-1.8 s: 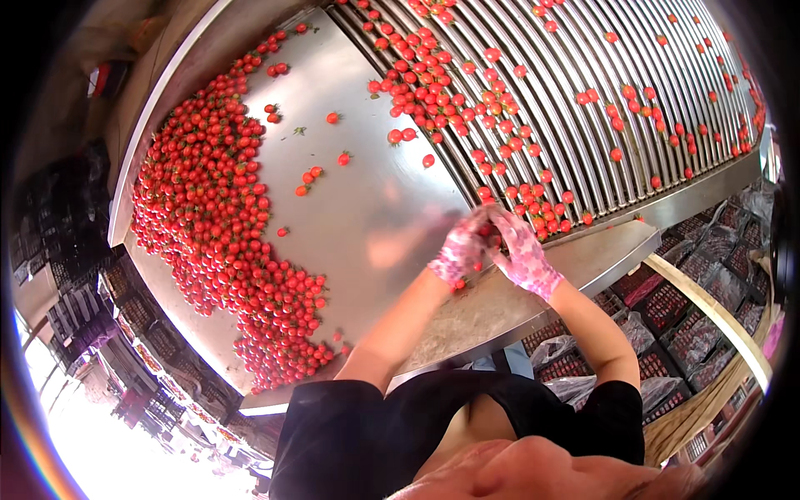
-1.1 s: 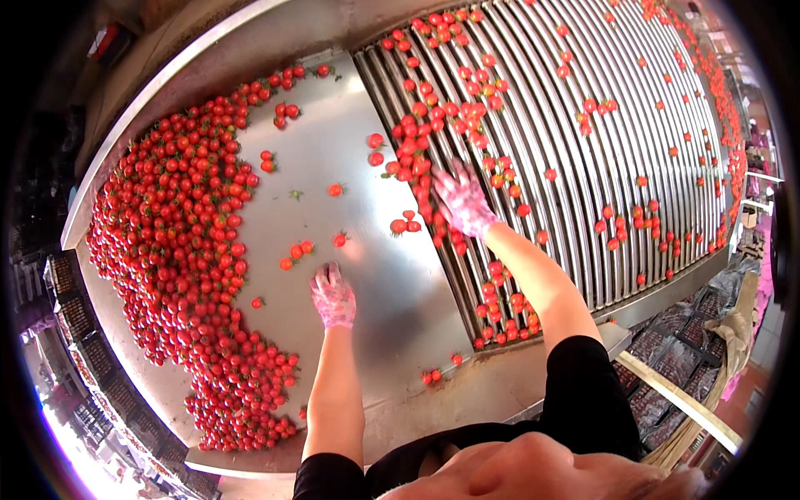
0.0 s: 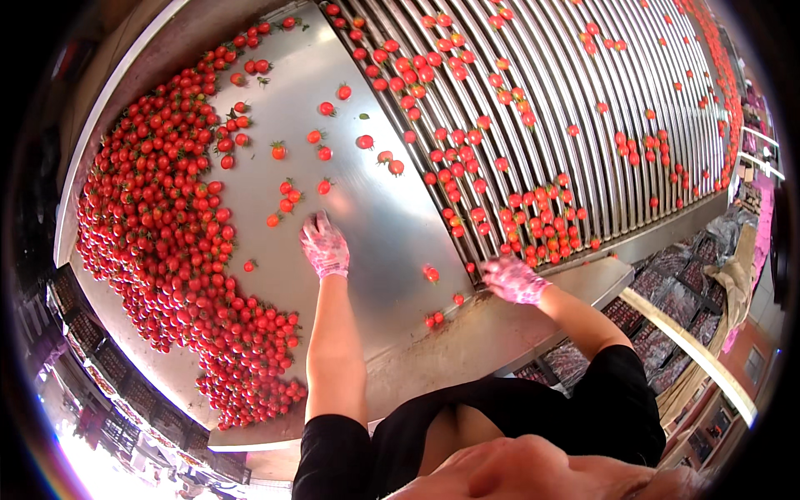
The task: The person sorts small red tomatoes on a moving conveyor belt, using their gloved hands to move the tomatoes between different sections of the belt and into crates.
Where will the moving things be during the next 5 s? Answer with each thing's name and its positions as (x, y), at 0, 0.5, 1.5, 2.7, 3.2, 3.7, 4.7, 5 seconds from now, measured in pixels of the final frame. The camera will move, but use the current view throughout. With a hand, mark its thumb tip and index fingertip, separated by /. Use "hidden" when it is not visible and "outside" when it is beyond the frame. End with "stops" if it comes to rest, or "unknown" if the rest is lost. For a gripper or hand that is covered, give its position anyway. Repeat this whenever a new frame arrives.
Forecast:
handful of red tomatoes: hidden hidden hidden hidden hidden hidden outside (384, 30)
left hand: (328, 226)/(321, 212) (318, 213)/(311, 199) (581, 254)/(596, 233) (440, 78)/(415, 52) (474, 245)/(478, 219) (355, 202)/(332, 182) (364, 209)/(341, 188) (360, 214)/(337, 193)
right hand: (494, 282)/(482, 263) (451, 260)/(465, 230) (590, 259)/(594, 253) (583, 283)/(586, 275) (584, 277)/(586, 269) (571, 239)/(568, 232) (398, 4)/outside (390, 35)/(391, 17)

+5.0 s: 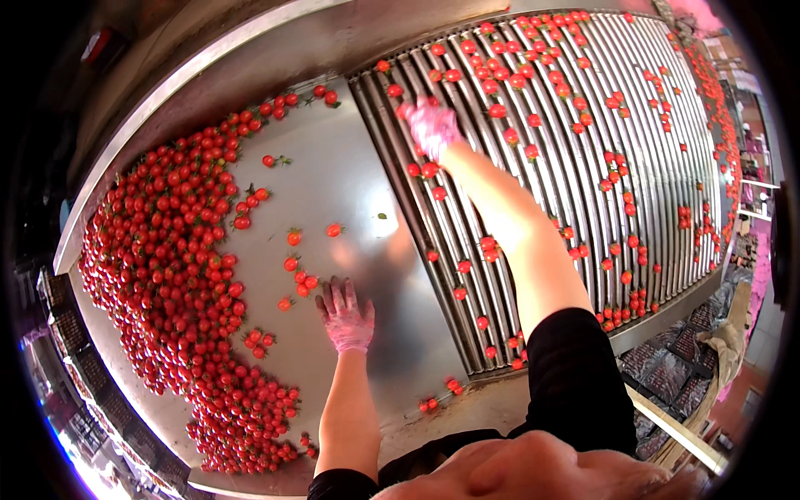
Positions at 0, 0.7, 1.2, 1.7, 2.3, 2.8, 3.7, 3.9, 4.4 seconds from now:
handful of red tomatoes: (410, 112) (529, 433) (616, 368) hidden hidden hidden hidden hidden hidden
small bunch of red tomatoes: hidden hidden (275, 392) (285, 417) (355, 339) hidden hidden hidden hidden
left hand: (369, 302)/(348, 280) (358, 287)/(336, 259) (312, 391)/(296, 367) (284, 404)/(252, 393) (352, 342)/(336, 318) (324, 392)/(308, 375) (416, 349)/(404, 321) (336, 363)/(312, 347) (254, 310)/(223, 310)
right hand: (416, 120)/(418, 99) (529, 435)/(523, 415) (609, 384)/(618, 375) (540, 376)/(543, 367) (531, 362)/(538, 348) (545, 306)/(547, 298) (560, 388)/(571, 380) (525, 391)/(534, 382) (524, 392)/(526, 388)

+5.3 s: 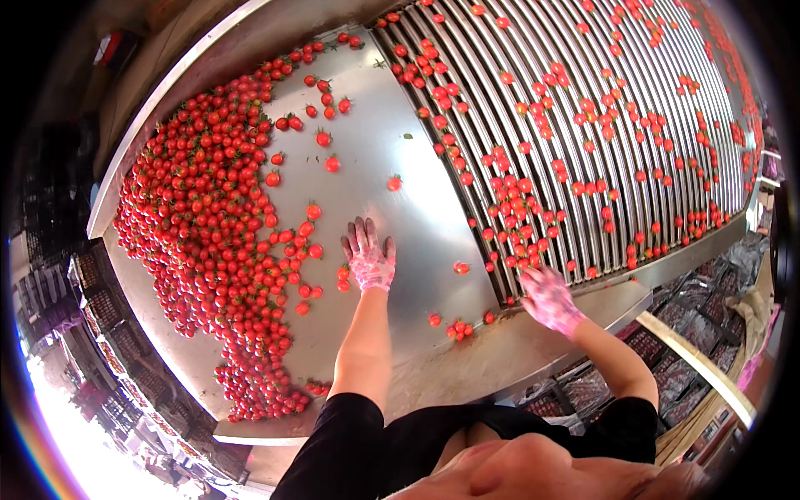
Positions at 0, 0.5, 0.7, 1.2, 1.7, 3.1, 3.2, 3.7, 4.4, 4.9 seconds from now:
left hand: (389, 240)/(367, 221) (386, 248)/(365, 229) (383, 251)/(361, 231) (378, 247)/(356, 228) (376, 244)/(356, 225) (569, 254)/(584, 227) (590, 265)/(606, 237) (499, 177)/(489, 152) (560, 152)/(557, 123) (514, 268)/(518, 244)
right hand: (524, 297)/(523, 276) (436, 60)/(432, 37) (407, 78)/(404, 54) (534, 110)/(547, 92) (451, 202)/(447, 185) (580, 298)/(584, 296) (580, 299)/(584, 298) (572, 298)/(576, 298) (576, 302)/(581, 300) (579, 303)/(583, 300)

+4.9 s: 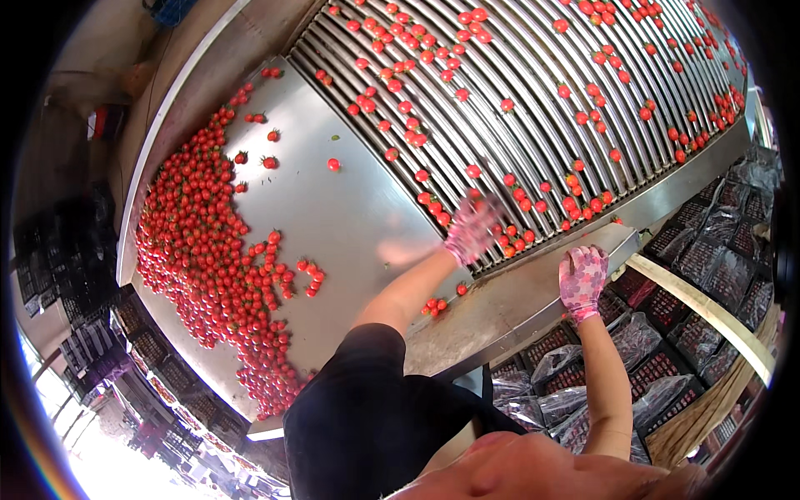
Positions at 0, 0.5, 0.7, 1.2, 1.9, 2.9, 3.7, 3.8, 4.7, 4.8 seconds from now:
small bunch of red tomatoes: (281, 269) (281, 269) (277, 272) (299, 225) hidden hidden hidden hidden hidden hidden
left hand: (495, 234)/(496, 207) (376, 246)/(366, 219) (271, 273)/(243, 272) (303, 225)/(279, 221) (462, 171)/(463, 156) (418, 159)/(416, 146) (414, 333)/(437, 323) (406, 335)/(428, 326) (429, 141)/(433, 137) (437, 150)/(451, 150)

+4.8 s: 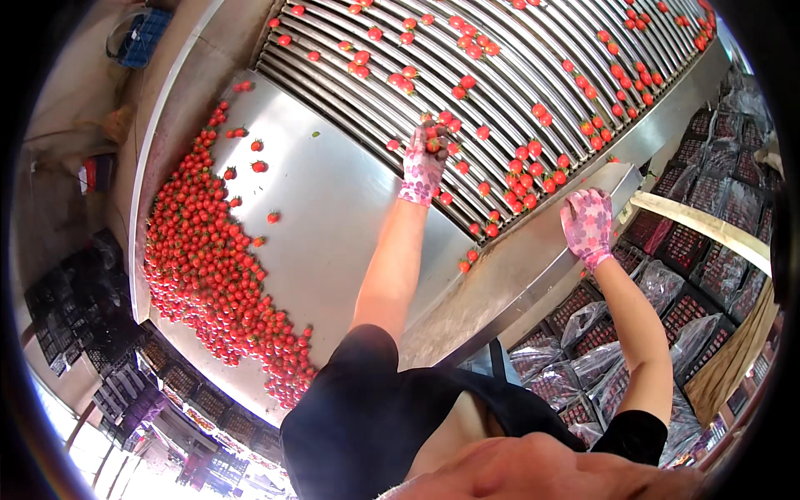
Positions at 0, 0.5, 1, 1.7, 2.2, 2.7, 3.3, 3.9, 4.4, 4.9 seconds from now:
small red tomato: (434, 144) (576, 173) hidden hidden hidden hidden hidden hidden hidden hidden
large batch of red tomatoes: hidden (207, 189) (207, 189) (237, 189) (280, 100) hidden hidden hidden hidden hidden
left hand: (422, 122)/(436, 120) (464, 165)/(469, 155) (333, 343)/(329, 341) (250, 254)/(246, 246) (225, 108)/(238, 97) (457, 228)/(471, 209) (328, 223)/(306, 219) (331, 227)/(308, 222) (331, 228)/(309, 223) (332, 234)/(309, 228)
right hand: (571, 205)/(574, 203) (561, 197)/(566, 198) (552, 182)/(556, 173) (593, 208)/(591, 195) (599, 229)/(596, 220) (588, 224)/(586, 222) (541, 206)/(542, 196) (360, 60)/(353, 48) (362, 54)/(358, 49) (311, 60)/(301, 59)

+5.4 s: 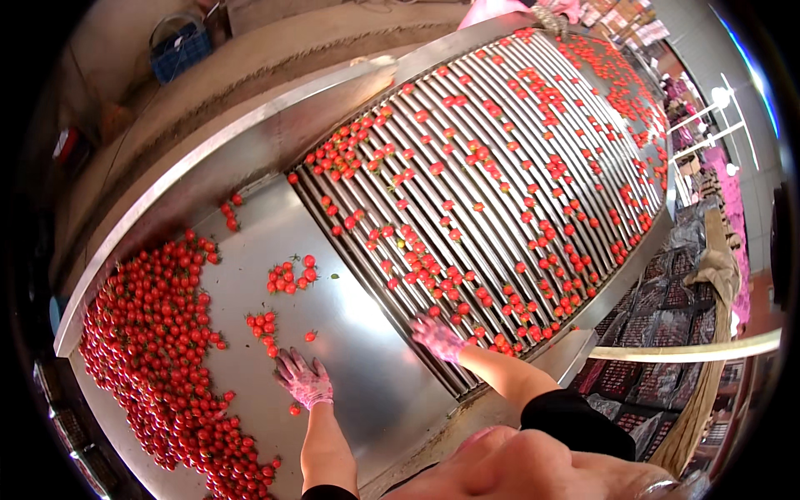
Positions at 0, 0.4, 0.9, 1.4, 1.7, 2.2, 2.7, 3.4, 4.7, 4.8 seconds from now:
small red tomato: hidden (472, 383) (516, 432) (554, 368) hidden hidden hidden hidden hidden hidden
left hand: (316, 361)/(292, 349) (311, 354)/(285, 338) (340, 430)/(320, 402) (355, 457)/(348, 444) (370, 447)/(358, 437) (363, 448)/(362, 440) (374, 406)/(369, 405) (329, 324)/(308, 317) (251, 303)/(236, 299) (211, 316)/(193, 313)
right hand: (428, 338)/(415, 334) (475, 382)/(471, 381) (520, 425)/(514, 425) (564, 364)/(562, 361) (513, 374)/(513, 364) (496, 347)/(501, 344) (511, 348)/(513, 348) (520, 348)/(520, 344) (521, 354)/(521, 353) (517, 353)/(517, 352)

